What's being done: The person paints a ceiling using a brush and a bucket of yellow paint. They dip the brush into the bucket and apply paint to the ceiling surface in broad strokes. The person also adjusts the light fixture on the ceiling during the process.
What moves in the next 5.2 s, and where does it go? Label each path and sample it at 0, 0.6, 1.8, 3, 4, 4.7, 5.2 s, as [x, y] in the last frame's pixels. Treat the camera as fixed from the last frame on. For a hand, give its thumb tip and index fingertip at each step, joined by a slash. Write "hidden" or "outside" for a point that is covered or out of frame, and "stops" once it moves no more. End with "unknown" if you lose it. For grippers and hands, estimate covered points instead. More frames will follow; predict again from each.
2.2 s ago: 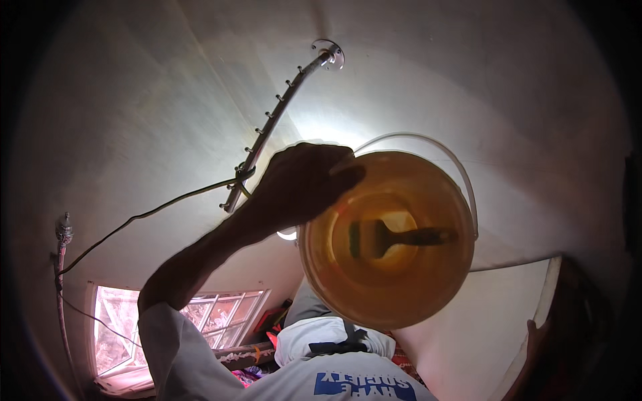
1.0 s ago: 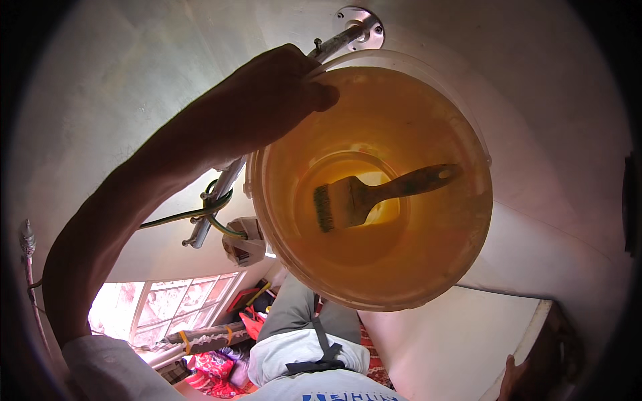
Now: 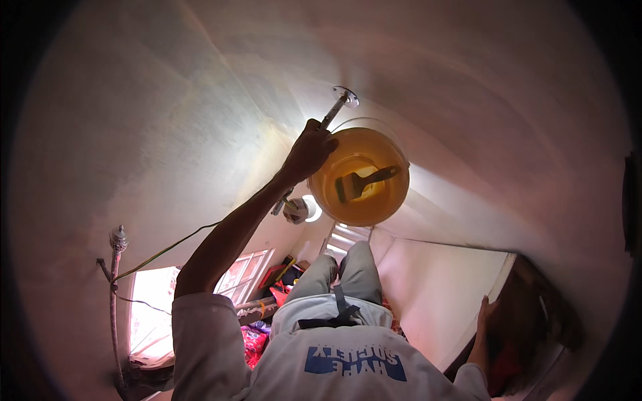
right hand: [486, 299]/[501, 298] [478, 296]/[495, 294] [481, 306]/[497, 304] [483, 308]/[504, 306] [475, 317]/[496, 317] stops

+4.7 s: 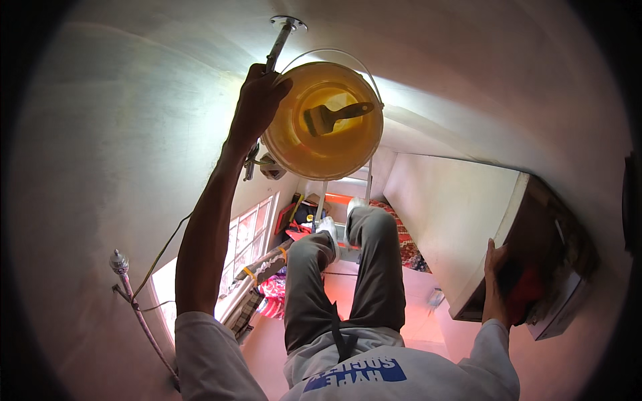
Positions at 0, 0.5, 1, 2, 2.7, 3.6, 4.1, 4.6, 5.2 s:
yellow plastic bucket: [322, 120] [325, 121] [332, 117] [332, 134] [348, 196] [237, 242] [219, 288] [270, 280] [281, 265]
flat paintbrush: [336, 115] [335, 114] [335, 116] [336, 131] [348, 196] [227, 236] [206, 283] [274, 241] [254, 230]
left hand: [290, 79]/[283, 86] [294, 81]/[286, 85] [301, 82]/[296, 85] [304, 93]/[298, 95] [272, 142]/[269, 139] [178, 268]/[169, 196] [138, 336]/[168, 193] [194, 309]/[191, 193] [211, 282]/[192, 201]

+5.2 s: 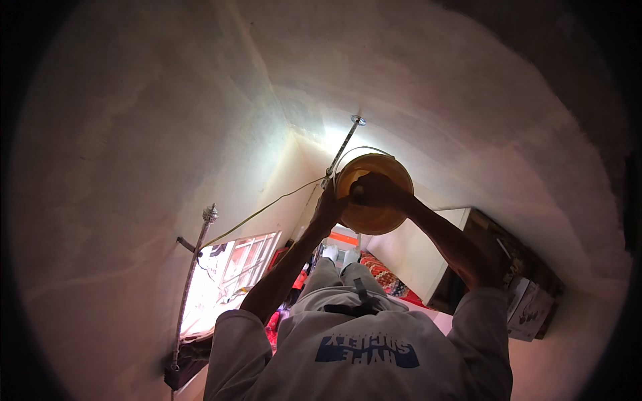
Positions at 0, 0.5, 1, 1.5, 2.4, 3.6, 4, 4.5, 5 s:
yellow plastic bucket: [374, 194] [369, 188] [366, 183] [367, 184] [360, 206] [365, 212] [372, 215] [368, 215] [368, 218]
flat paintbrush: [356, 192] [370, 194] [382, 202] [419, 162] hidden hidden hidden hidden outside
left hand: [346, 201]/[343, 176] [350, 197]/[339, 175] [345, 198]/[334, 175] [346, 198]/[333, 174] [341, 224]/[336, 201] [342, 232]/[336, 206] [343, 231]/[337, 209] [344, 234]/[340, 211] [345, 237]/[341, 213]
right hand: [353, 195]/[355, 191] [383, 208]/[375, 198] [392, 235]/[390, 221] [444, 178]/[436, 170] unknown

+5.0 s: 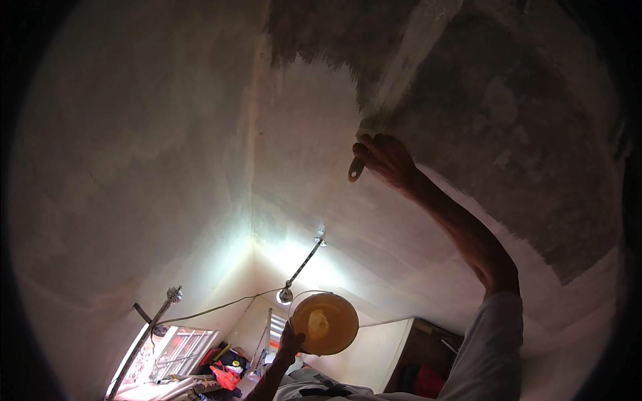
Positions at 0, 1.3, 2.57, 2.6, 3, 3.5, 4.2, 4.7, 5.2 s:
flat paintbrush: [363, 150] [359, 97] [386, 126] [382, 142] [392, 123] [371, 167] [374, 138] [371, 133] [367, 163]
right hand: [362, 153]/[363, 146] [375, 105]/[376, 93] [390, 139]/[380, 130] [387, 149]/[377, 139] [393, 130]/[391, 116] [374, 177]/[369, 169] [374, 146]/[373, 138] [367, 141]/[364, 134] [370, 169]/[364, 161]

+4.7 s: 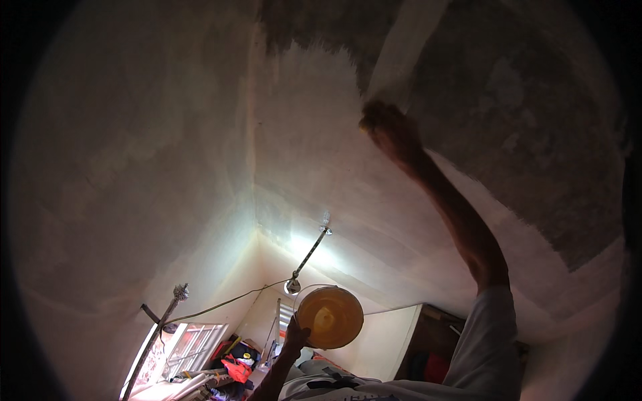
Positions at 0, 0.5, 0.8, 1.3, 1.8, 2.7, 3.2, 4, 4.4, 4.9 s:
flat paintbrush: [371, 117] [368, 148] [408, 111] [396, 145] [416, 114] [428, 110] [399, 173] [446, 73] [431, 100] [425, 61]
right hand: [368, 125]/[364, 118] [372, 155]/[365, 146] [396, 110]/[393, 98] [396, 155]/[392, 146] [422, 121]/[418, 112] [430, 115]/[425, 104] [401, 185]/[397, 174] [452, 85]/[441, 65] [429, 106]/[429, 92] [439, 68]/[430, 51]

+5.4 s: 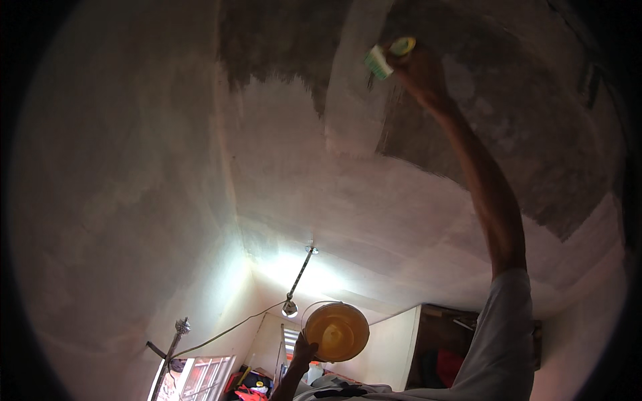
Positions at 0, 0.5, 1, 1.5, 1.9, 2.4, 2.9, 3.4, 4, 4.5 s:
flat paintbrush: [388, 56] [370, 109] [390, 57] [353, 117] [374, 29] [334, 163] [379, 47] [357, 178] outside outside
right hand: [391, 59]/[392, 50] [377, 116]/[364, 107] [391, 62]/[389, 50] [355, 124]/[351, 115] [379, 39]/[366, 26] [337, 167]/[333, 161] [382, 60]/[373, 46] [364, 184]/[356, 175] [426, 2]/outside outside

